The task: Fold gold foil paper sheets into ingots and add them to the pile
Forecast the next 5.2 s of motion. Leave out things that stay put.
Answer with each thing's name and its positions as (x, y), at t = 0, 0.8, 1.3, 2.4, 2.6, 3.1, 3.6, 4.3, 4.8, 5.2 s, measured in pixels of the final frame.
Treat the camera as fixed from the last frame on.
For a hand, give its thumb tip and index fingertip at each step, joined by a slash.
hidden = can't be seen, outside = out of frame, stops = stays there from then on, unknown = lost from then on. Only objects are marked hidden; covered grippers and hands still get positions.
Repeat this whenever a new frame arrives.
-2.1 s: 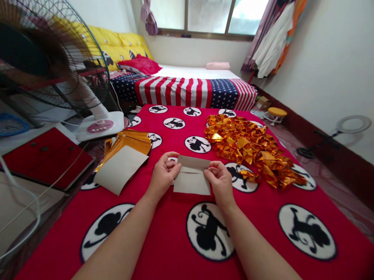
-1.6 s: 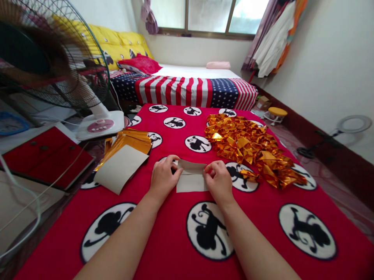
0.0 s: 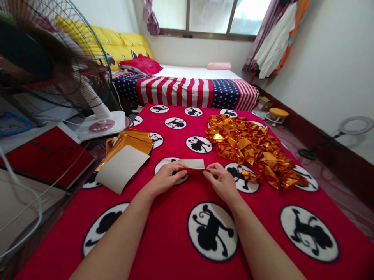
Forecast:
left hand: (189, 174)/(192, 175) (185, 172)/(179, 179) (185, 171)/(181, 175) (180, 170)/(182, 175) (180, 171)/(180, 175) (179, 171)/(180, 175) (179, 171)/(177, 170) (180, 171)/(184, 171) (190, 173)/(183, 173) (189, 173)/(183, 172)
right hand: (203, 171)/(203, 178) (202, 171)/(205, 176) (206, 170)/(207, 175) (206, 171)/(207, 176) (206, 170)/(207, 176) (206, 170)/(207, 176) (206, 170)/(208, 176) (206, 170)/(204, 171) (202, 171)/(204, 170) (201, 171)/(205, 168)

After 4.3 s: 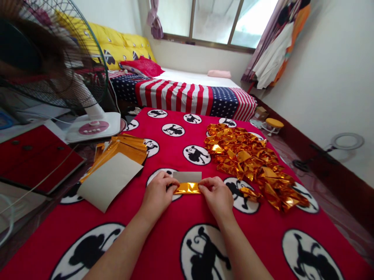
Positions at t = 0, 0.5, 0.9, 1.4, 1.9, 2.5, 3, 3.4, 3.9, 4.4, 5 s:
left hand: (175, 184)/(180, 185) (186, 187)/(179, 187) (184, 188)/(178, 185) (184, 186)/(178, 185) (178, 184)/(177, 186) (178, 185)/(177, 186) (180, 189)/(177, 186) (178, 190)/(178, 186) (184, 192)/(177, 186) (183, 192)/(176, 186) (175, 186)/(176, 186)
right hand: (203, 185)/(201, 185) (199, 185)/(201, 184) (198, 186)/(203, 183) (202, 184)/(203, 185) (200, 183)/(199, 185) (197, 182)/(201, 184) (192, 189)/(200, 184) (199, 187)/(199, 186) (195, 191)/(200, 185) (195, 191)/(200, 185) (205, 189)/(200, 185)

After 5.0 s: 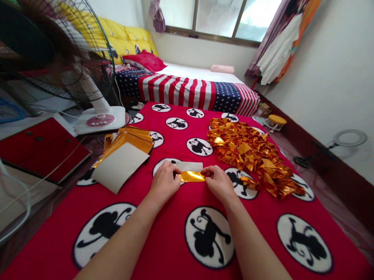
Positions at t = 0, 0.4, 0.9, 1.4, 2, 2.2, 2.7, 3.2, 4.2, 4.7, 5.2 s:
gold foil paper sheet with white back: (191, 172) (191, 171) (191, 173) (198, 180) (201, 180) (201, 179) (201, 179) (201, 179) (198, 177) stops
left hand: (179, 174)/(180, 174) (183, 170)/(178, 173) (182, 171)/(179, 167) (194, 194)/(199, 190) (196, 200)/(202, 186) (194, 197)/(201, 185) (196, 196)/(204, 188) (198, 194)/(207, 191) (194, 192)/(198, 192) (194, 189)/(195, 191) (194, 186)/(195, 189)
right hand: (207, 177)/(202, 174) (199, 171)/(204, 173) (200, 166)/(203, 164) (211, 177)/(210, 179) (215, 190)/(206, 187) (215, 191)/(205, 188) (214, 195)/(206, 189) (214, 194)/(207, 192) (207, 195)/(202, 195) (207, 193)/(203, 193) (205, 193)/(204, 194)

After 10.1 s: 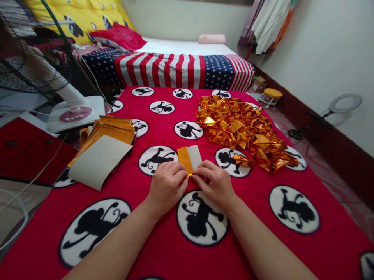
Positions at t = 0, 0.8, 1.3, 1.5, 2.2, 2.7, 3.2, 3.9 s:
left hand: (187, 175)/(187, 179) (188, 175)/(188, 179) (187, 174)/(187, 176) (187, 175)/(187, 177) (187, 174)/(187, 177) (187, 174)/(187, 177) (178, 174)/(188, 173) (183, 177)/(191, 179)

